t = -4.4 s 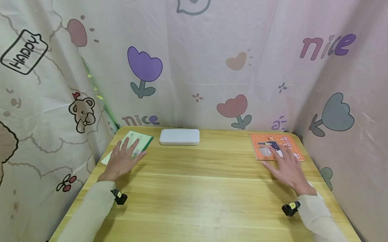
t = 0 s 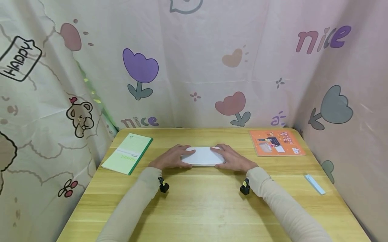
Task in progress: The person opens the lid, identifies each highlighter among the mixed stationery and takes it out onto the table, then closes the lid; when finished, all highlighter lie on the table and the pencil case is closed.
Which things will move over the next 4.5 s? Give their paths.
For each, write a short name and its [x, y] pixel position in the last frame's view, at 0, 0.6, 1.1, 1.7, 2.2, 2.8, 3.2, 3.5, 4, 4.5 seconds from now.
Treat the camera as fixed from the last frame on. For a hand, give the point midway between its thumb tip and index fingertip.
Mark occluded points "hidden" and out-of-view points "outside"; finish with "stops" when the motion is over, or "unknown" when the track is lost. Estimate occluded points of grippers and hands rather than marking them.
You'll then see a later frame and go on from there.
left hand: [189, 160] [187, 151] [184, 140] [181, 136] [178, 135] [184, 156] [185, 157] [186, 155] stops
right hand: [209, 158] [216, 152] [216, 156] [209, 155] stops

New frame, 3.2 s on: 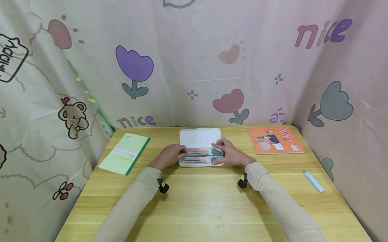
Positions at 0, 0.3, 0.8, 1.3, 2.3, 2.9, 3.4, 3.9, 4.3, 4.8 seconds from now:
pink highlighter: hidden hidden hidden [197, 153] [191, 155] [194, 174] stops
left hand: [182, 157] [183, 155] [183, 155] [186, 154] [176, 156] [179, 177] [179, 177] [179, 176] [176, 162] [183, 155]

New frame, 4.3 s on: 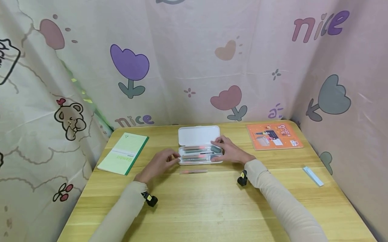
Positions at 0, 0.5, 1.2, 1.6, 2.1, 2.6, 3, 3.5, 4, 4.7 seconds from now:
green highlighter: hidden [197, 152] [196, 148] [192, 164] [193, 179] stops
left hand: [175, 161] [182, 153] [180, 151] [175, 168] [177, 181] [177, 181] [175, 166] [179, 159] [181, 159] [186, 157]

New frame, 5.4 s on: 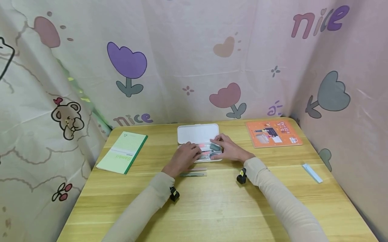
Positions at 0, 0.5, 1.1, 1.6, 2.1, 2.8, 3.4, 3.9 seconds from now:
orange highlighter: [197, 154] [198, 146] [192, 166] [194, 181] [194, 184] stops
left hand: [197, 156] [196, 151] [188, 169] [191, 183] [191, 186] [175, 187] [173, 180] [174, 154]

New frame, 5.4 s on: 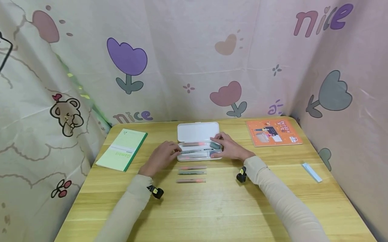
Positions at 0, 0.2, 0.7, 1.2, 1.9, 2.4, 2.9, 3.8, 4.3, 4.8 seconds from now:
green highlighter: [192, 151] [180, 151] [161, 164] [157, 166] [159, 168] stops
orange highlighter: [196, 144] [196, 144] [196, 144] [196, 144] [196, 144] [196, 144] [196, 144] [196, 144] [196, 144] [178, 146]
left hand: [175, 154] [164, 154] [146, 166] [145, 168] [144, 170] [146, 167] [165, 155] [183, 147] [183, 147] [163, 149]

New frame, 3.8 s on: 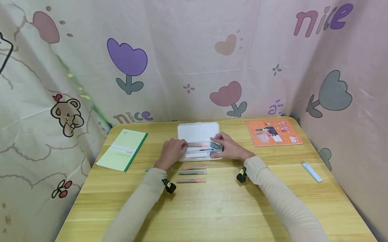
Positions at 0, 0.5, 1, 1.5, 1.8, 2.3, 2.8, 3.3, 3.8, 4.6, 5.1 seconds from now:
orange highlighter: [196, 145] [196, 144] [178, 146] [159, 163] [159, 173] [158, 175] [158, 176] [162, 175] stops
left hand: [183, 147] [183, 147] [163, 149] [142, 165] [142, 175] [141, 178] [141, 177] [146, 169] [170, 158] [180, 161] [180, 157]

